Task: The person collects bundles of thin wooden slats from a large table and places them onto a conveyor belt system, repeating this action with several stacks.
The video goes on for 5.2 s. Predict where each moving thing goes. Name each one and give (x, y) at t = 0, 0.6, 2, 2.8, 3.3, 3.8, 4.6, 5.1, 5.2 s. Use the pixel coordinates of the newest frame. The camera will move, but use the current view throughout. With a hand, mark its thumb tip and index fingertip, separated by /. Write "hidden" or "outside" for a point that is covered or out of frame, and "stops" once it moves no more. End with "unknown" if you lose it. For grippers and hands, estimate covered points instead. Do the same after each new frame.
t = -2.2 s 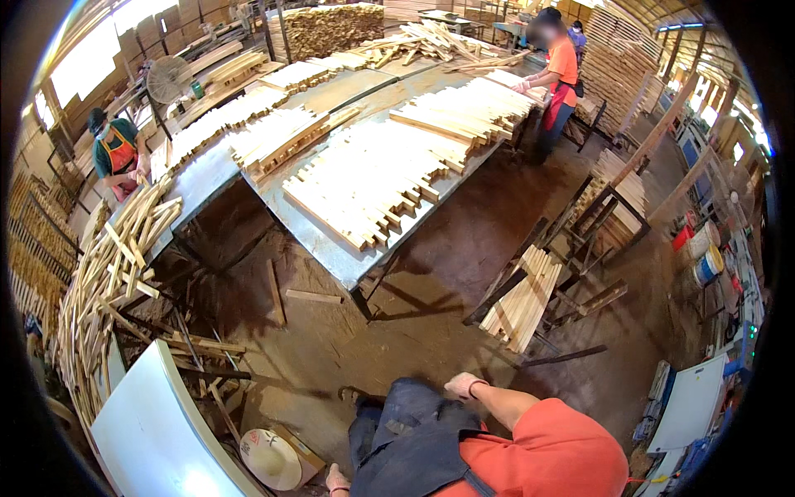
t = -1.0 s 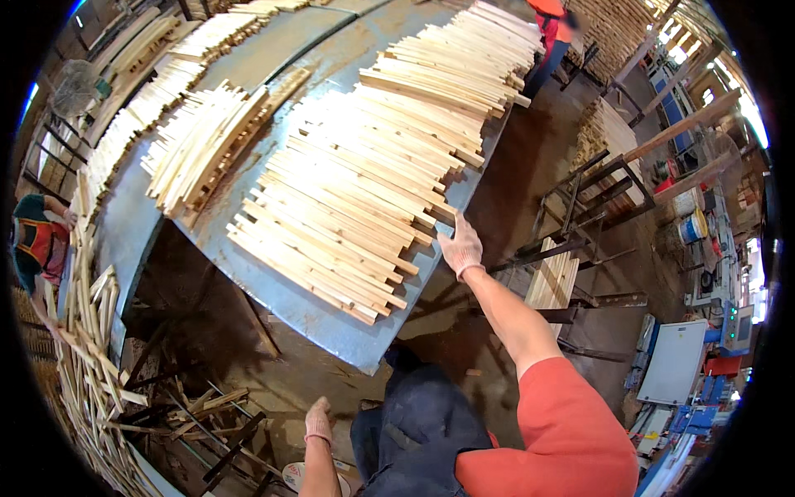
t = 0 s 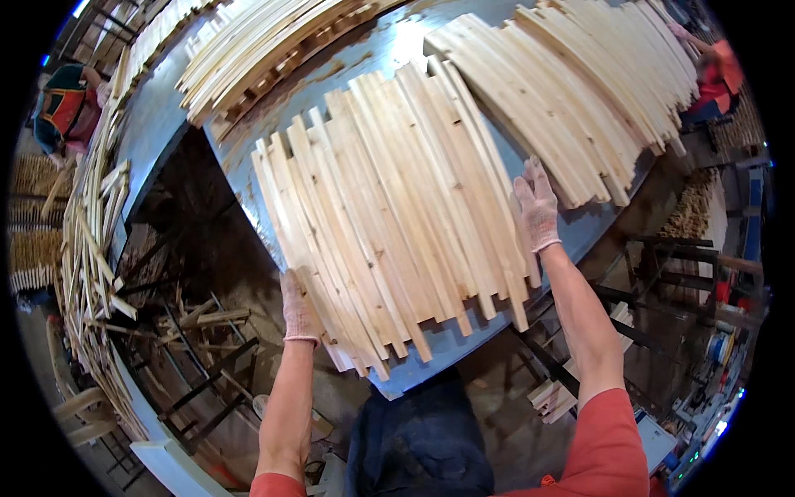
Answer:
bundle of pale wooden slats: (397, 217) (373, 289) outside outside outside outside outside outside outside
left hand: (289, 273)/(305, 265) (322, 347)/(328, 334) outside outside outside outside outside outside outside
right hand: (519, 181)/(529, 161) (479, 289)/(477, 267) outside/(185, 470) outside outside/(207, 493) outside/(205, 494) outside outside outside

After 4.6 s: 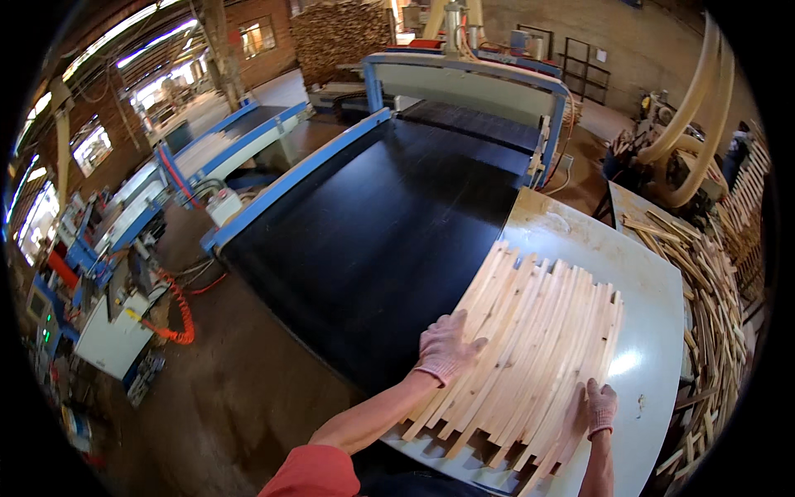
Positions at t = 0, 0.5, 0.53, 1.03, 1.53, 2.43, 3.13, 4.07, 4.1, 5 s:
bundle of pale wooden slats: (528, 354) (367, 269) (359, 265) (301, 221) (335, 220) hidden hidden hidden hidden hidden
left hand: (481, 341)/(460, 313) (339, 262)/(329, 242) (332, 257)/(322, 237) (286, 226)/(275, 214) (350, 244)/(351, 217) outside unknown
right hand: (592, 381)/(595, 396) (437, 317)/(455, 333) (427, 311)/(443, 329) (343, 254)/(358, 267) (307, 361)/(313, 369) outside outside unknown

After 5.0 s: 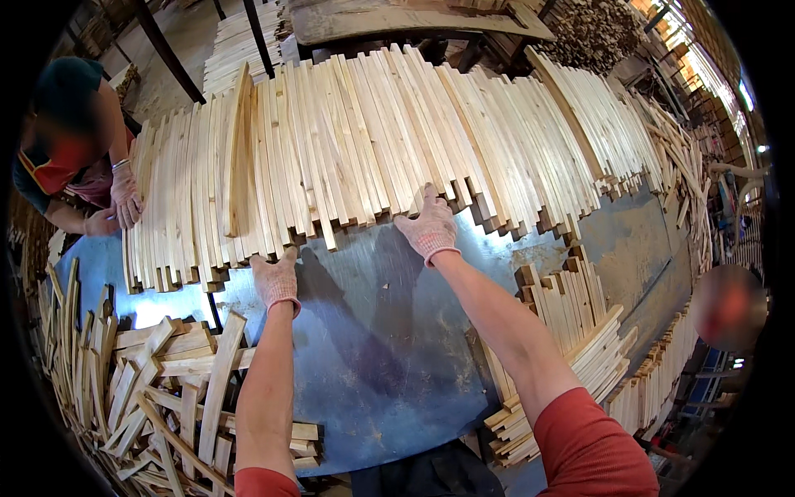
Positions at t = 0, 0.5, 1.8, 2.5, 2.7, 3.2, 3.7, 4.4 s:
bundle of pale wooden slats: (348, 145) (343, 161) (339, 235) (349, 239) (355, 266) (385, 362) outside hidden
left hand: (291, 252)/(262, 259) (291, 273)/(270, 281) (287, 293)/(263, 288) (287, 299)/(285, 288) (290, 327)/(291, 313) (324, 437)/(312, 414) outside unknown
right hand: (402, 220)/(434, 186) (418, 235)/(438, 199) (425, 254)/(449, 243) (422, 243)/(437, 237) (438, 267)/(442, 261) (484, 362)/(485, 336) (522, 486)/(517, 460) outside

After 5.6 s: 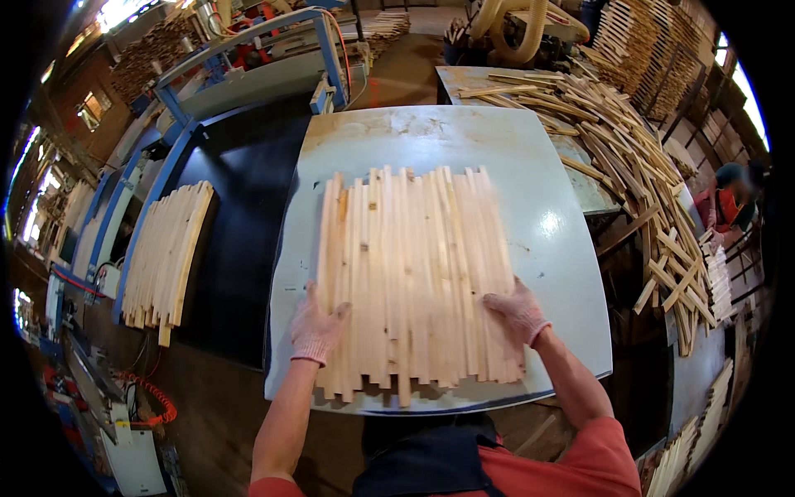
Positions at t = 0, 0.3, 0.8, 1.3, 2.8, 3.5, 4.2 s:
bundle of pale wooden slats: (416, 280) (340, 268) (286, 264) (279, 260) (263, 255) (266, 155) (266, 155)
small bunch of wooden slats: hidden hidden hidden (291, 262) (345, 240) (338, 249) (369, 236)
left hand: (346, 309)/(311, 284) (272, 300)/(246, 280) (207, 292)/(189, 274) (207, 290)/(189, 272) (205, 281)/(189, 267) (163, 286)/(148, 273) (115, 273)/(105, 265)
right hand: (486, 298)/(493, 278) (378, 289)/(406, 272) (272, 287)/(309, 273) (272, 271)/(306, 244) (272, 265)/(288, 262) (335, 263)/(352, 228) (364, 257)/(387, 230)

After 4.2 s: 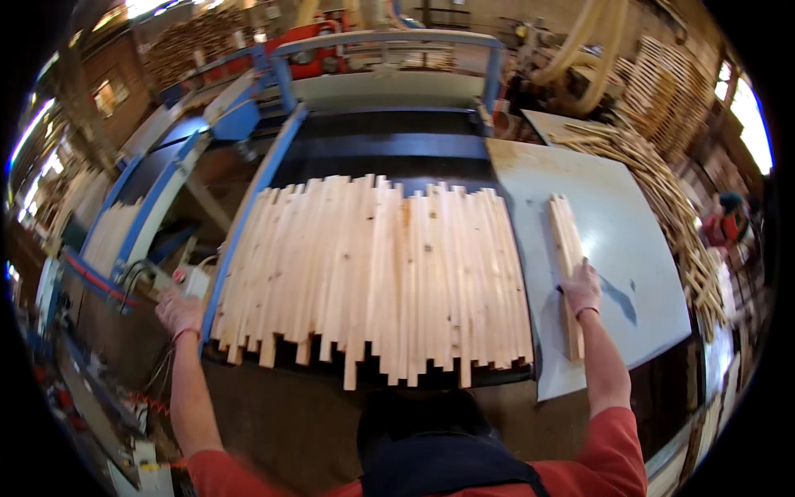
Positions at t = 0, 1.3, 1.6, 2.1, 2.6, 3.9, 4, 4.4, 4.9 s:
small bunch of wooden slats: (570, 267) (559, 329) (560, 330) (569, 340) (569, 340) hidden hidden hidden hidden
left hand: (194, 299)/(171, 283) (345, 449)/(344, 425) (325, 444)/(336, 435) (402, 435)/(416, 429) (445, 457)/(454, 450) outside outside (607, 489)/(607, 491) outside
right hand: (568, 284)/(583, 263) (559, 340)/(581, 316) (556, 340)/(579, 315) (427, 449)/(422, 430) (444, 461)/(444, 444) outside outside (594, 493)/(602, 486) outside

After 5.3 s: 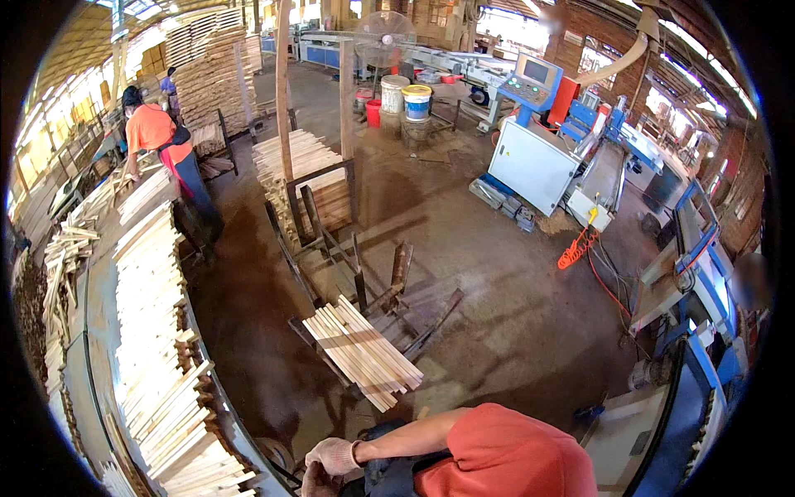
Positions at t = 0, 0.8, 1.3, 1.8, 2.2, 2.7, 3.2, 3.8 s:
bundle of yellow-streaked wooden slats: (168, 400) (168, 400) (168, 400) (168, 400) (168, 400) (172, 429) (173, 430) (161, 455)
left hand: (312, 475)/(319, 460) outside (240, 490)/(244, 491) (209, 454)/(210, 468) (208, 453)/(210, 473) (190, 443)/(199, 454) (192, 454)/(198, 458) outside
right hand: (329, 469)/(312, 465) (279, 457)/(271, 450) (228, 371)/(224, 350) (221, 375)/(223, 369) (156, 367)/(151, 353) (155, 382)/(157, 368) (162, 391)/(172, 382) (171, 422)/(181, 414)

